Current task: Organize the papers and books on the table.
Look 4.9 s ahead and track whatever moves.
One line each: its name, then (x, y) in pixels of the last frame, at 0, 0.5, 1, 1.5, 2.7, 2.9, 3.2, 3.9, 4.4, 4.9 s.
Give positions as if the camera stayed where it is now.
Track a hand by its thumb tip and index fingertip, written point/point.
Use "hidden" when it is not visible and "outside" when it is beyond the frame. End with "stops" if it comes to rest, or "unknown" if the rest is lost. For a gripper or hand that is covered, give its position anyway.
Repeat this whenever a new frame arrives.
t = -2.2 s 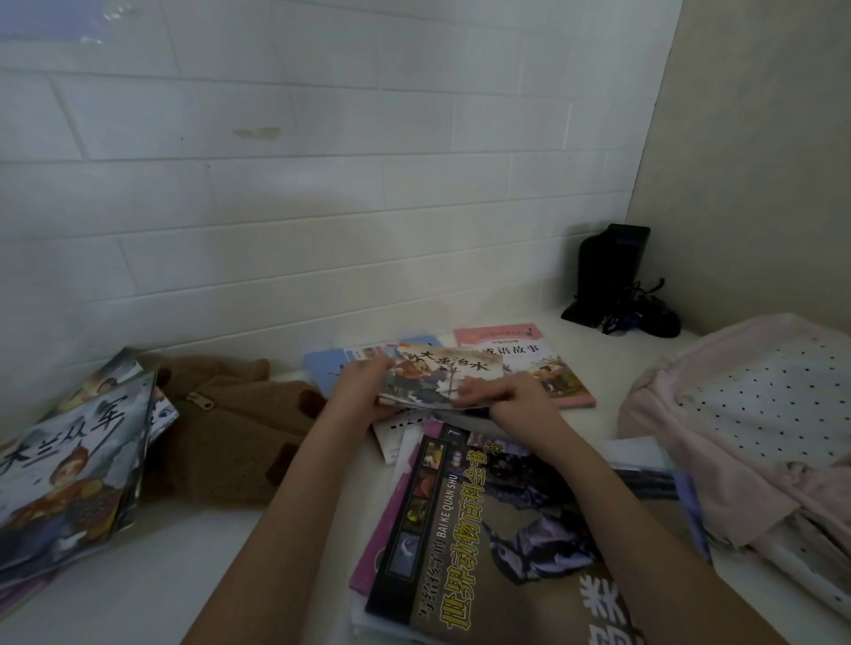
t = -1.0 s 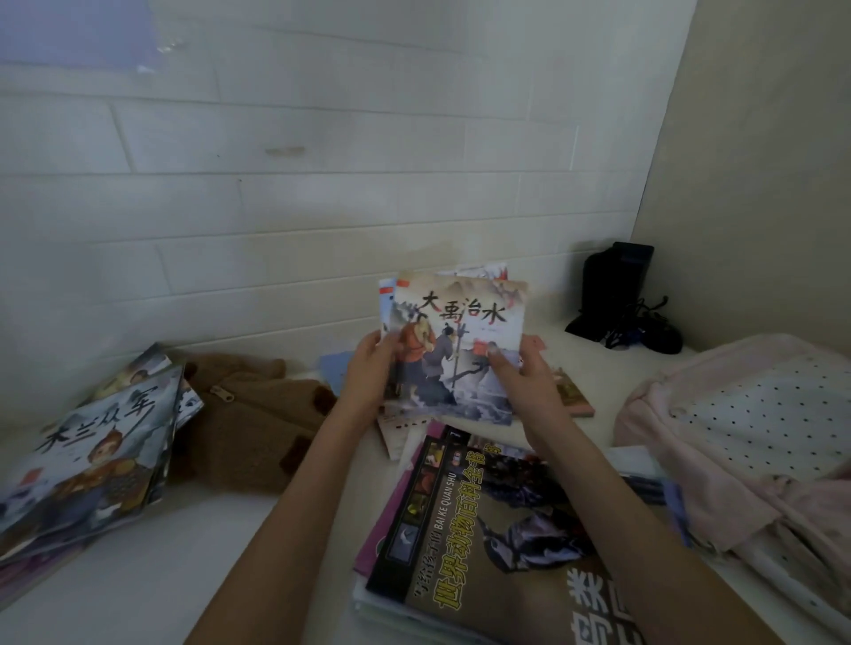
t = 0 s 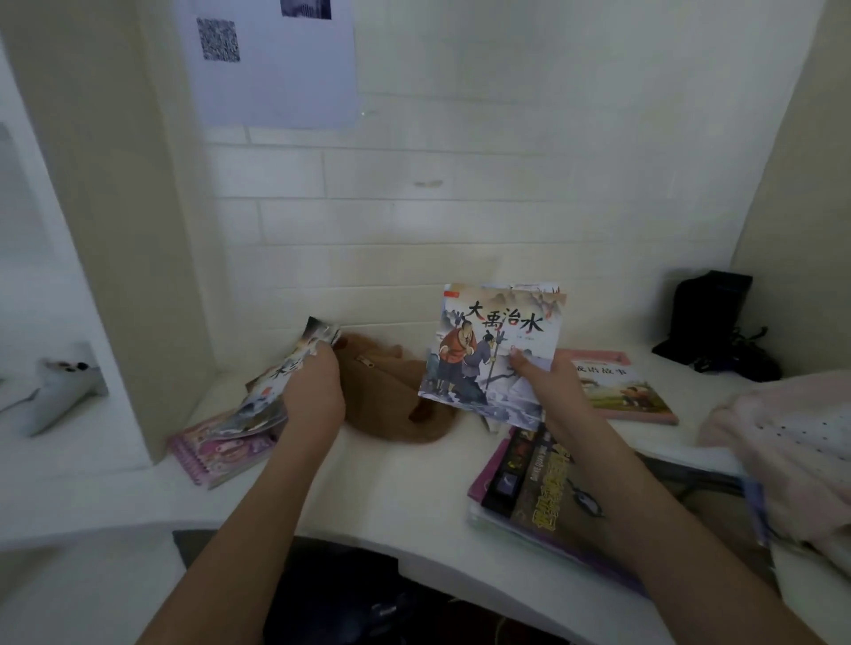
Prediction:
thin picture books with beige Da Yu cover: (492, 354) (586, 403) (609, 438) (607, 429) hidden hidden hidden hidden hidden hidden
thin picture books with grey Mulan cover: (273, 383) (529, 370) (550, 399) (540, 386) (620, 404) (619, 406) (665, 451) (616, 524) stops
blue idiom storybook: (483, 344) (483, 344) (483, 344) (483, 344) (483, 344) (483, 344) (483, 344) (483, 344) (518, 348) (557, 286)
pink idiom storybook: (614, 387) (614, 387) (614, 387) (614, 387) (614, 387) (614, 387) (614, 387) (614, 387) (614, 387) (630, 343)
left hand: (321, 380)/(325, 350) (530, 411)/(571, 358) (548, 423)/(577, 389) (558, 389)/(567, 374) (606, 398)/(592, 384) (603, 393)/(595, 382) (572, 334)/(654, 405) (489, 389)/(493, 386) (510, 382)/(519, 355) (507, 323)/(506, 327)
right hand: (509, 348)/(511, 345) (614, 381)/(579, 390) (606, 410)/(587, 419) (595, 406)/(584, 413) (636, 380)/(639, 386) (649, 376)/(658, 374) (655, 346)/(653, 387) (604, 396)/(609, 383) (608, 401)/(650, 387) (629, 397)/(677, 380)

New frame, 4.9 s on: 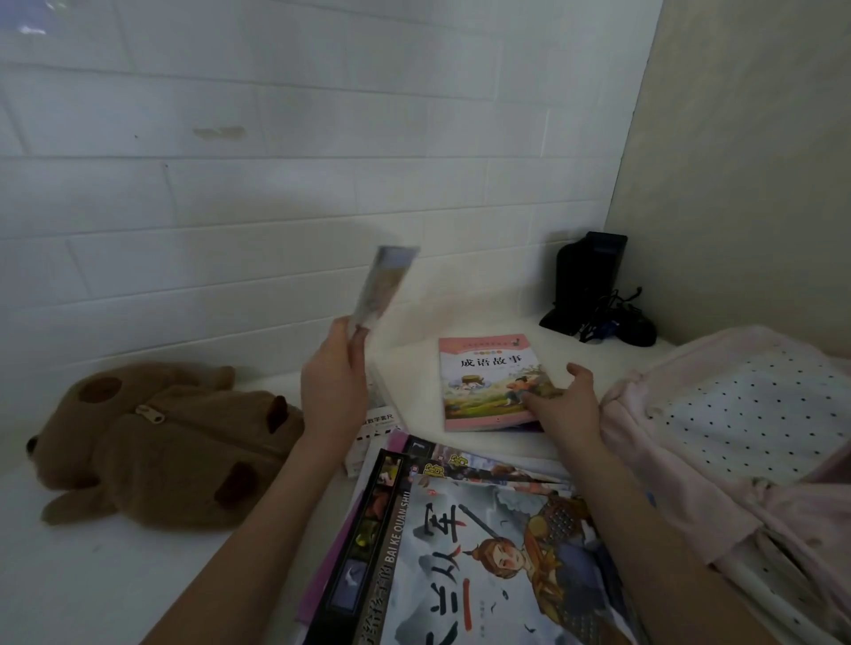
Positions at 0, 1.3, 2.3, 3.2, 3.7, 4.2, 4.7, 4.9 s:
blue idiom storybook: (382, 293) (435, 333) (450, 389) (479, 350) (478, 351) (471, 331) outside outside
pink idiom storybook: (493, 382) (478, 412) (488, 358) (525, 263) (486, 288) hidden hidden hidden
left hand: (360, 327)/(362, 330) (313, 316)/(408, 330) (422, 422)/(396, 361) (429, 387)/(433, 358) (438, 368)/(430, 346) (437, 349)/(448, 346) (429, 516)/(437, 470) (418, 538)/(390, 491)
right hand: (518, 391)/(566, 363) (512, 354)/(502, 357) (514, 362)/(521, 374) (513, 346)/(530, 326) (495, 353)/(504, 329) (504, 305)/(522, 272) (493, 508)/(480, 453) (491, 531)/(488, 487)

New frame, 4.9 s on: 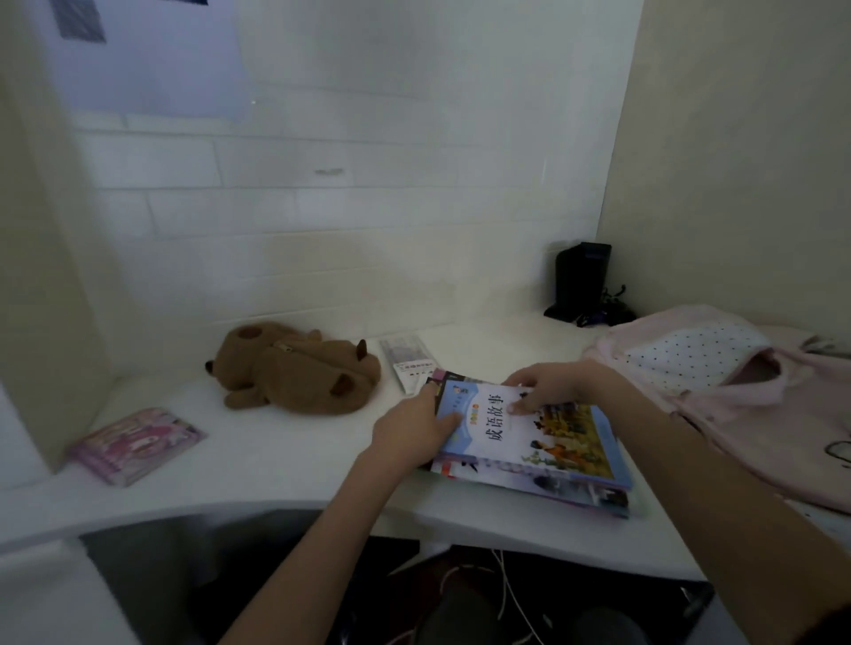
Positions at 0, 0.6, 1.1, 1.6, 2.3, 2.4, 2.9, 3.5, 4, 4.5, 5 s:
thin picture books with grey Mulan cover: (519, 481) (507, 483) (433, 479) (410, 393) hidden hidden hidden hidden hidden hidden hidden
stack of large books with bird cover: (436, 379) (556, 521) (526, 561) (483, 285) (501, 263) (504, 263) (505, 266) (499, 263) (443, 376) (462, 426) (462, 402)
blue idiom storybook: (528, 430) (525, 431) (517, 459) (496, 391) (503, 351) (502, 349) (502, 353) (499, 345) (532, 362) (537, 416) (526, 393)
clear plastic ruler set packet: (410, 362) (410, 362) (410, 362) (410, 362) (410, 362) (410, 362) (410, 362) (410, 362) (410, 362) (410, 362) (449, 344)
left hand: (459, 406)/(439, 389) (476, 465)/(465, 395) (432, 467)/(394, 403) (382, 362)/(413, 377) (470, 343)/(428, 305) (470, 330)/(427, 305) (466, 373)/(449, 338) (467, 372)/(434, 320) (490, 349)/(483, 359) (457, 356)/(428, 380) (443, 348)/(435, 363)
right hand: (504, 411)/(502, 396) (497, 391)/(537, 399) (504, 395)/(510, 432) (519, 348)/(516, 328) (534, 323)/(539, 309) (525, 329)/(537, 310) (535, 360)/(532, 340) (523, 364)/(539, 350) (539, 349)/(543, 363) (551, 386)/(582, 382) (524, 386)/(528, 363)

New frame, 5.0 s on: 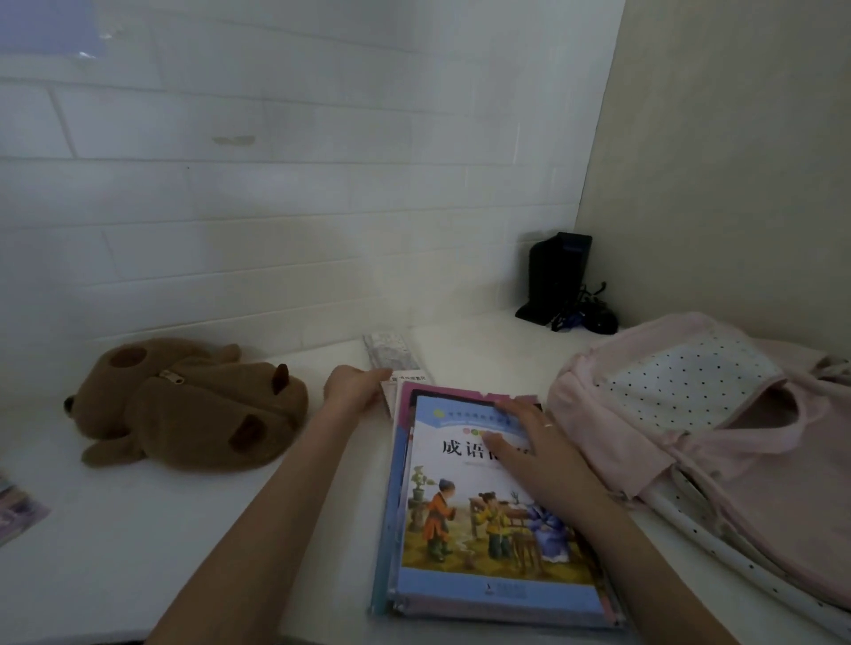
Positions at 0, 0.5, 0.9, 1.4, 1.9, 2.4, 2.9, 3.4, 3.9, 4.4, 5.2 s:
stack of large books with bird cover: (395, 499) (395, 499) (395, 499) (440, 503) (412, 457) (331, 487) (331, 487) (331, 487) (331, 487) (317, 485) (317, 479)
blue idiom storybook: (492, 503) (492, 503) (492, 503) (436, 467) (408, 423) (324, 459) (324, 459) (324, 459) (324, 459) (262, 463) (336, 470)
clear plastic ruler set packet: (398, 364) (324, 281) (438, 413) (421, 400) (407, 373) (376, 375) (376, 375) hidden hidden hidden hidden
brown plush capybara pencil case: (189, 406) (189, 406) (189, 406) (189, 406) (189, 406) (189, 406) (170, 390) (354, 333) (366, 368) (368, 371) (313, 384)
small pink spiral notebook: (16, 509) (16, 509) (16, 509) (16, 509) (16, 509) (16, 509) (16, 509) (16, 509) (16, 509) outside (197, 413)
left hand: (390, 370)/(381, 388) (294, 300)/(294, 304) (410, 396)/(398, 394) (404, 418)/(375, 386) (389, 391)/(363, 365) (340, 389)/(339, 394) (194, 418)/(128, 418) (326, 351)/(323, 309) (304, 384)/(319, 408) (94, 472)/outside (232, 406)/(255, 392)
right hand: (485, 428)/(492, 394) (471, 419)/(485, 390) (483, 396)/(475, 380) (445, 412)/(468, 385) (425, 386)/(451, 364) (397, 385)/(417, 351) (213, 408)/(268, 392) (354, 342)/(384, 350) (382, 365)/(403, 368) (406, 378)/(423, 371) (323, 409)/(351, 362)

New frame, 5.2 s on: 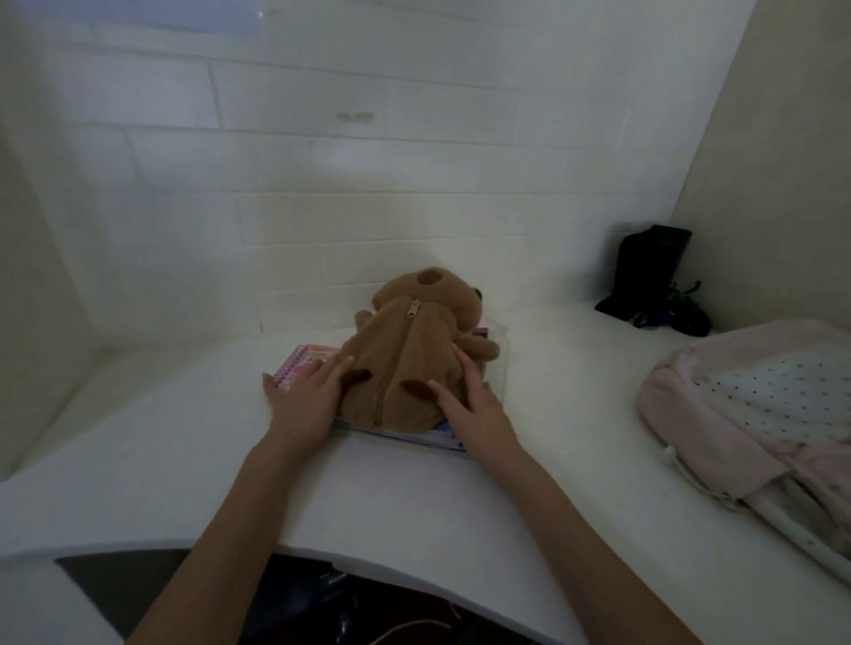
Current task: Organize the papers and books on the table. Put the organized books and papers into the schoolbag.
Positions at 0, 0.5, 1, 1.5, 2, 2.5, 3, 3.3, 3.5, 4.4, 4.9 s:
stack of large books with bird cover: (412, 440) (487, 395) stops
pink polka-dot schoolbag: (761, 419) (761, 419) outside (778, 455) (800, 459) (746, 428) (713, 428) (711, 460) (680, 482) (699, 445) (699, 445)
left hand: (334, 366)/(351, 356) (448, 334)/(452, 330) outside (577, 442)/(607, 432) (662, 351)/(658, 378) (739, 384)/(745, 354) (693, 377)/(668, 359) (688, 264)/(659, 270) (644, 358)/(630, 346) (378, 281)/(369, 287) (400, 317)/(376, 340)
right hand: (426, 376)/(450, 335) (688, 418)/(708, 368) outside (657, 468)/(654, 458) outside (744, 415)/(733, 351) (810, 440)/(818, 392) (788, 497)/(769, 442) (759, 445)/(745, 424) (470, 358)/(463, 358) (481, 363)/(492, 372)

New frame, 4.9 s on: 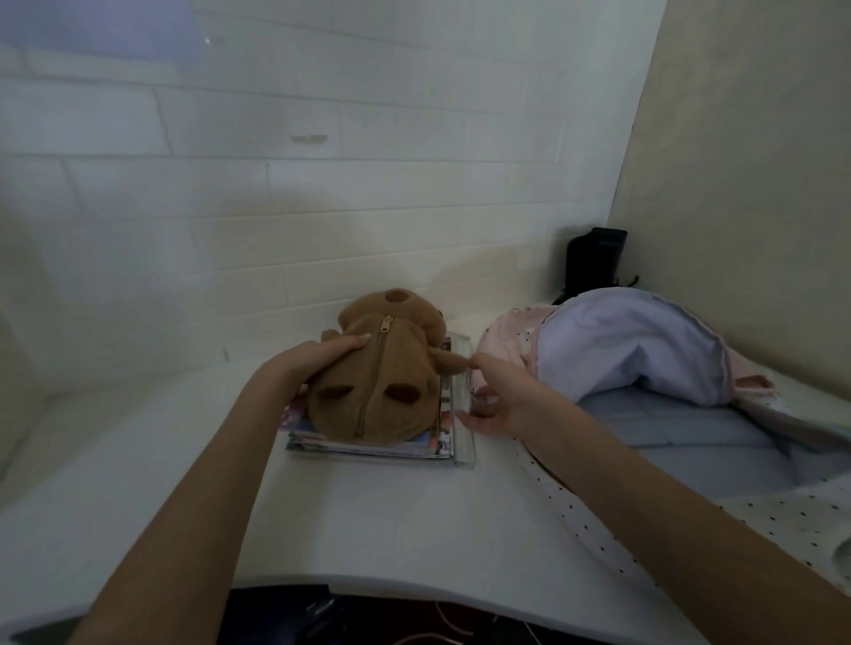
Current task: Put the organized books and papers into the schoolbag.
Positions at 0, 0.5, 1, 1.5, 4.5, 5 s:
stack of large books with bird cover: (452, 432) (449, 430) (441, 434) (418, 442) hidden hidden
blue idiom storybook: (412, 443) (396, 454) (384, 458) (376, 454) hidden hidden
brown plush capybara pencil case: (382, 368) (374, 376) (367, 378) (359, 376) hidden hidden
pink polka-dot schoolbag: (658, 419) (658, 419) (658, 419) (658, 419) (677, 290) (695, 498)
left hand: (374, 333)/(350, 357) (364, 341)/(353, 365) (358, 342)/(349, 368) (348, 346)/(345, 371) (651, 218)/(664, 204) (681, 287)/(708, 250)
right hand: (456, 369)/(467, 377) (441, 372)/(453, 395) (442, 373)/(451, 386) (380, 349)/(379, 364) unknown

